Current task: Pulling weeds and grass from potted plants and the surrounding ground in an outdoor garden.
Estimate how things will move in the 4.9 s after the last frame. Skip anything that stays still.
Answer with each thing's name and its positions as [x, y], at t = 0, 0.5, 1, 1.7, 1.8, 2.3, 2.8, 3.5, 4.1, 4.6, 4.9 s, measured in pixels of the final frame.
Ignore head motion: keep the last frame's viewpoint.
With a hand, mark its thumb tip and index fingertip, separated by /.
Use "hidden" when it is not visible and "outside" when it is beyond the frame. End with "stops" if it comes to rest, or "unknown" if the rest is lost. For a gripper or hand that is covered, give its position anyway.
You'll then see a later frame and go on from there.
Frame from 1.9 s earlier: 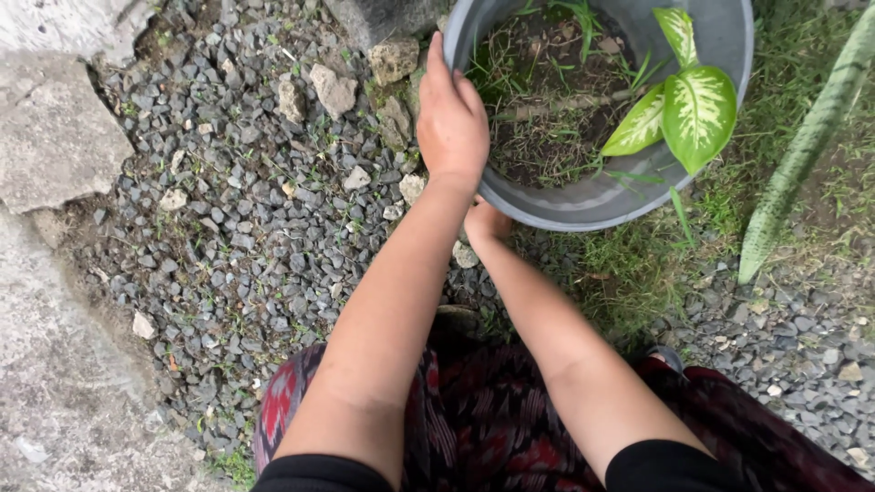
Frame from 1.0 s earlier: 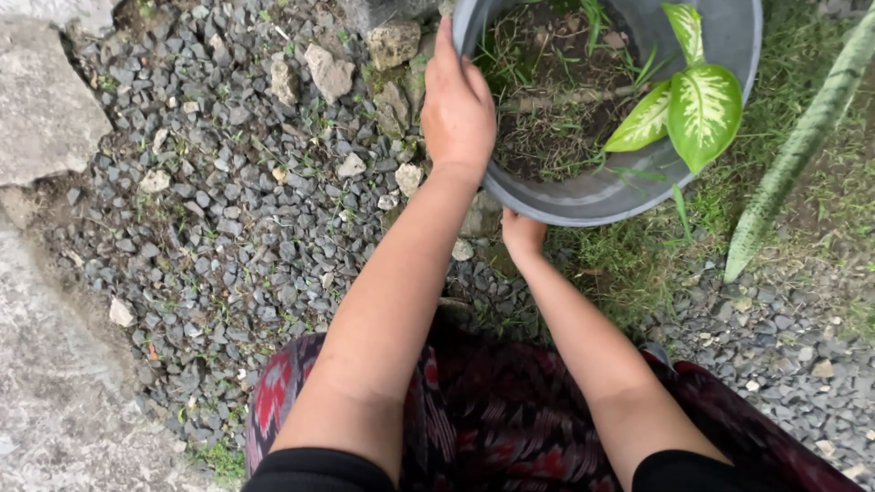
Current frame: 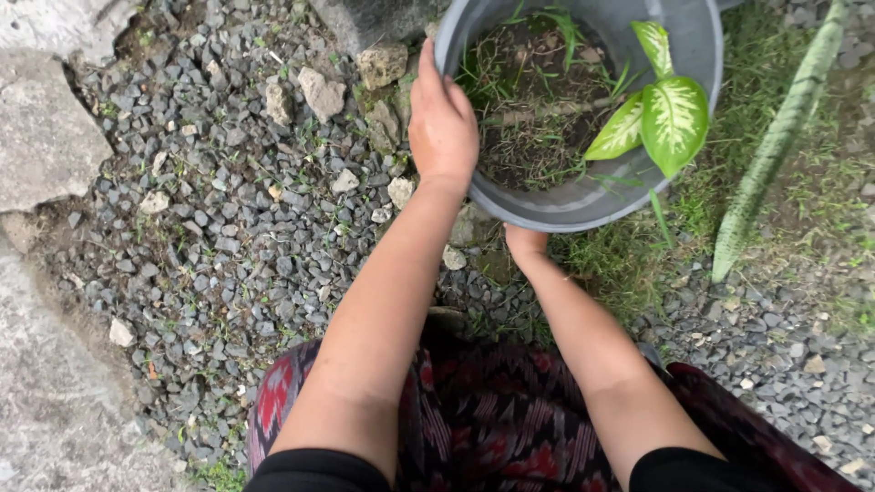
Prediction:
left hand: [445, 79]/[422, 43] [456, 84]/[437, 47] stops
right hand: [494, 211]/[495, 211] [599, 253]/[595, 253] [515, 267]/[522, 227] [466, 209]/[469, 203] [467, 202]/[483, 195] [492, 210]/[506, 192] [521, 223]/[527, 230] [493, 242]/[522, 250] [509, 239]/[513, 253] [507, 241]/[513, 256] [530, 229]/[532, 243]

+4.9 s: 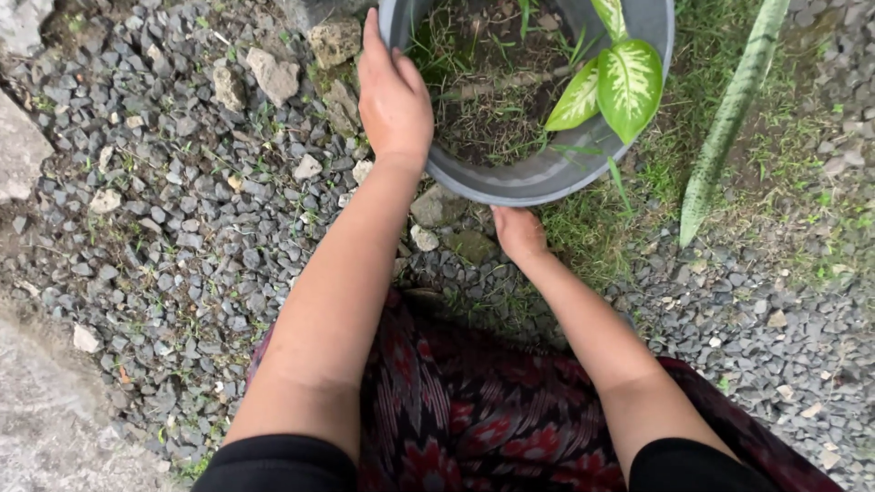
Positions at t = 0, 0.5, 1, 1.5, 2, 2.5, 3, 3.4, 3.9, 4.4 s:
tuft of dry grass with roots: hidden hidden hidden hidden [478, 207] [549, 216] [676, 236] hidden hidden hidden
right hand: [493, 206]/[497, 219] [467, 211]/[475, 198] [464, 203]/[470, 190] [464, 201]/[468, 189] [481, 209]/[494, 214] [543, 225]/[552, 233] [663, 238]/[677, 257] [660, 259]/[657, 259] [618, 224]/[651, 164] [657, 163]/[644, 188]

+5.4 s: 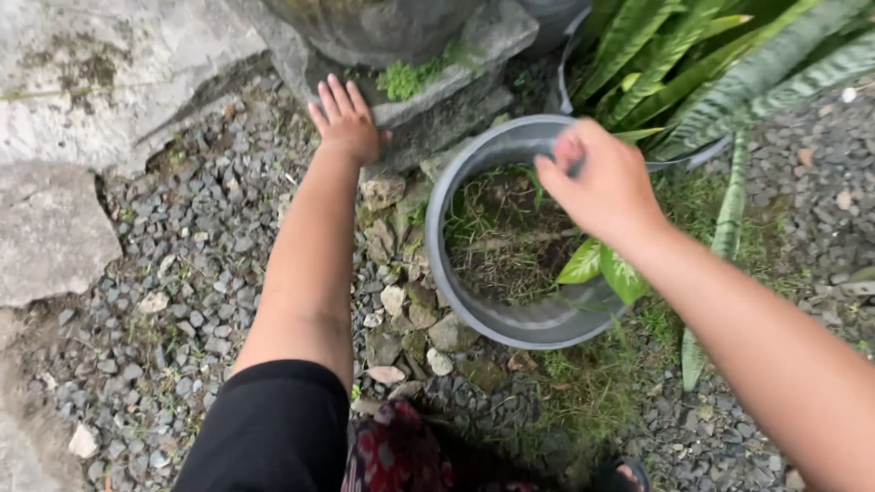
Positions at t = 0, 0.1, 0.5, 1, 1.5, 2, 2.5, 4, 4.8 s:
bright green leafy weed clump: [403, 79] [403, 79] [403, 79] [403, 79] [403, 79] [396, 76] [406, 76] [407, 84] [471, 60]
right hand: [542, 162]/[554, 169] [491, 118]/[508, 107] [444, 70]/[471, 43] [463, 56]/[465, 69] [456, 55]/[458, 56] [372, 78]/[415, 97] [408, 79]/[412, 90] [405, 87]/[411, 89] [459, 66]/[466, 52]

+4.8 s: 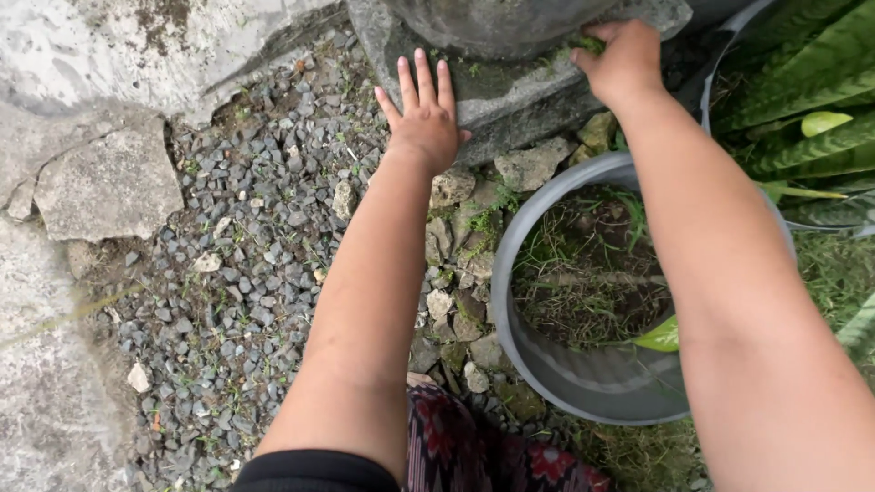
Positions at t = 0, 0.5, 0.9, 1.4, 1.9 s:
bright green leafy weed clump: [588, 44] [590, 39] [673, 178] outside hidden
left hand: [469, 130]/[442, 63] [470, 130]/[444, 62] [471, 136]/[443, 64] [443, 114]/[406, 80] [475, 125]/[424, 93]

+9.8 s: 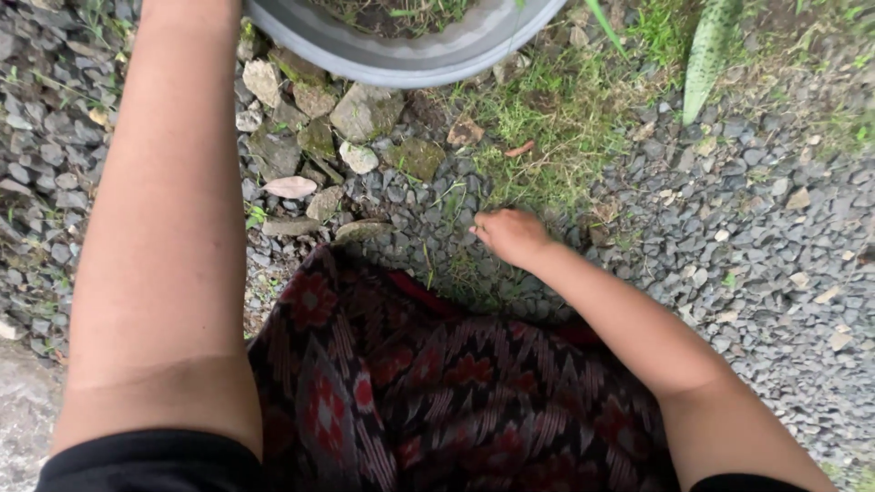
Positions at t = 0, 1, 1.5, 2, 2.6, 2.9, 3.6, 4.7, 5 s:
pile of loose grass and weeds: [550, 130] [550, 130] [550, 130] [550, 130] [550, 130] [550, 130] [550, 130] [563, 143] [569, 166]
left hand: [172, 85]/[136, 21] [160, 51]/outside unknown
right hand: [478, 236]/[488, 239] [418, 268]/[434, 269] [463, 259]/[470, 256] [588, 231]/[590, 188] [711, 171]/[795, 120] [685, 181]/[768, 121] [690, 177]/[779, 115] [615, 163]/[601, 77] [617, 197]/[599, 121]

